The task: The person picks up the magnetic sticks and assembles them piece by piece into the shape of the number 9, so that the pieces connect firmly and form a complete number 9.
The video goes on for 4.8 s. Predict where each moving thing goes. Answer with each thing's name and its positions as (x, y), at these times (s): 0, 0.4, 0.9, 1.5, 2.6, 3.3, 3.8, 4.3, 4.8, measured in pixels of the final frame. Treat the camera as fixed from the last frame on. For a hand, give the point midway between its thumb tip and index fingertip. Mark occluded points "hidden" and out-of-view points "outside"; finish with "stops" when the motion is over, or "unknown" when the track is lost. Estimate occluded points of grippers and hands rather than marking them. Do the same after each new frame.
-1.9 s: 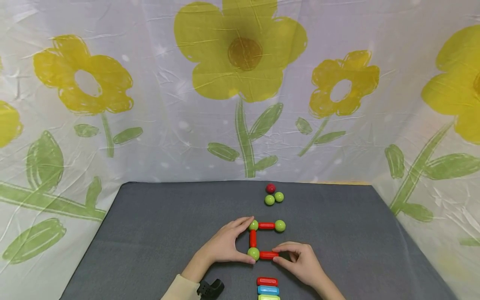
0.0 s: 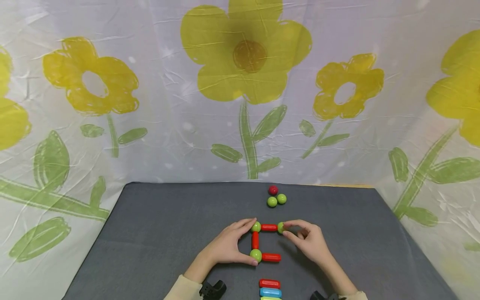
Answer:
green magnetic ball: (281, 198) (281, 198) (281, 198) (281, 198) (285, 203) (292, 238) (288, 254) stops
right hand: (276, 228) (278, 226) (280, 211) (278, 197) (278, 202) (284, 236) (280, 253) stops

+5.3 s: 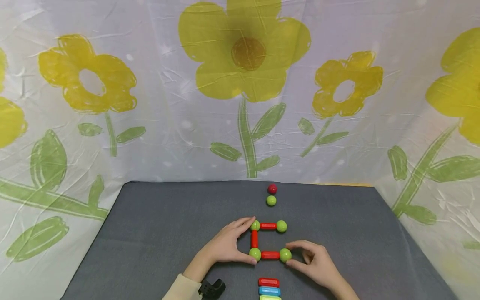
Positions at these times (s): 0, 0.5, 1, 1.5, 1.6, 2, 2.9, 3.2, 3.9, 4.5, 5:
red magnetic stick: (269, 283) (269, 283) (268, 283) (270, 279) (272, 271) (289, 240) (293, 236) (292, 236) (292, 238) (292, 239) (291, 244)
right hand: (279, 252) (270, 267) (266, 279) (267, 274) (270, 266) (285, 241) (289, 236) (288, 237) (283, 222) (278, 223) (280, 230)

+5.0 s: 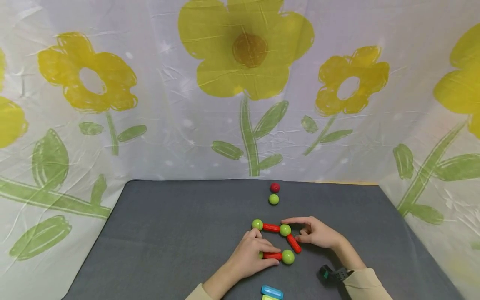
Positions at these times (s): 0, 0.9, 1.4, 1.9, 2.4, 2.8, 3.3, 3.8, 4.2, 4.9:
green magnetic ball: (285, 230) (285, 233) (285, 233) (287, 230) (285, 231) (284, 230) (282, 221) stops
red magnetic stick: (294, 243) (292, 248) (291, 248) (287, 244) (286, 245) (286, 244) (283, 234) stops
left hand: (274, 256) (274, 257) (274, 257) (275, 258) (262, 233) (253, 235) (251, 232) stops
right hand: (282, 229) (281, 239) (282, 244) (279, 238) (282, 232) (281, 243) (278, 234) stops

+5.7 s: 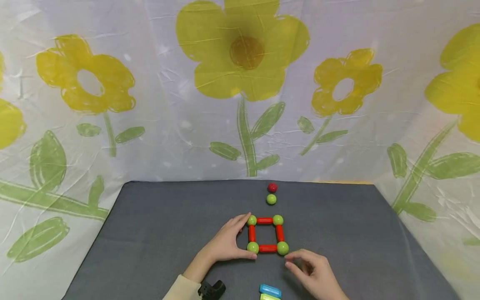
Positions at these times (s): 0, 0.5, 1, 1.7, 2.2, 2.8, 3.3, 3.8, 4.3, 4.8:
blue magnetic stick: (270, 291) (270, 290) (270, 290) (295, 258) (298, 260) (291, 264) (285, 266) stops
right hand: (278, 258) (271, 287) (268, 288) (292, 260) (294, 260) (286, 267) (279, 271) (279, 250) (274, 204) (268, 197)

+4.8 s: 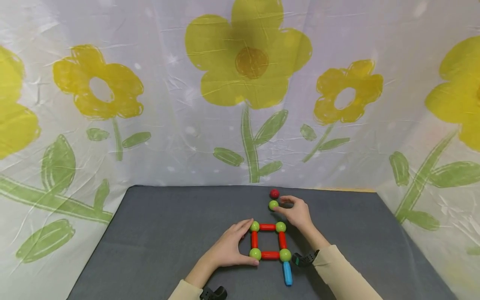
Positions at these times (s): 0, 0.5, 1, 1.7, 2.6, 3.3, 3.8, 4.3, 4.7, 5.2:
green magnetic ball: (273, 205) (274, 205) (276, 205) (301, 261) (293, 293) stops
right hand: (270, 202) (267, 204) (269, 204) (292, 257) (287, 287) stops

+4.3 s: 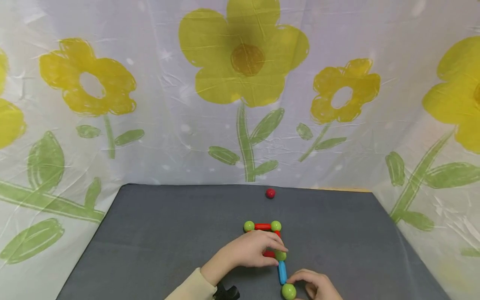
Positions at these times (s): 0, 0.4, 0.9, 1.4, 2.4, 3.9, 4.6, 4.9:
left hand: (276, 255) (280, 271) (278, 271) (278, 270) (244, 238) (246, 236) (246, 236) (246, 231)
right hand: (283, 284) (283, 284) (283, 284) (283, 285) (283, 284) (283, 252) (271, 237) (271, 236)

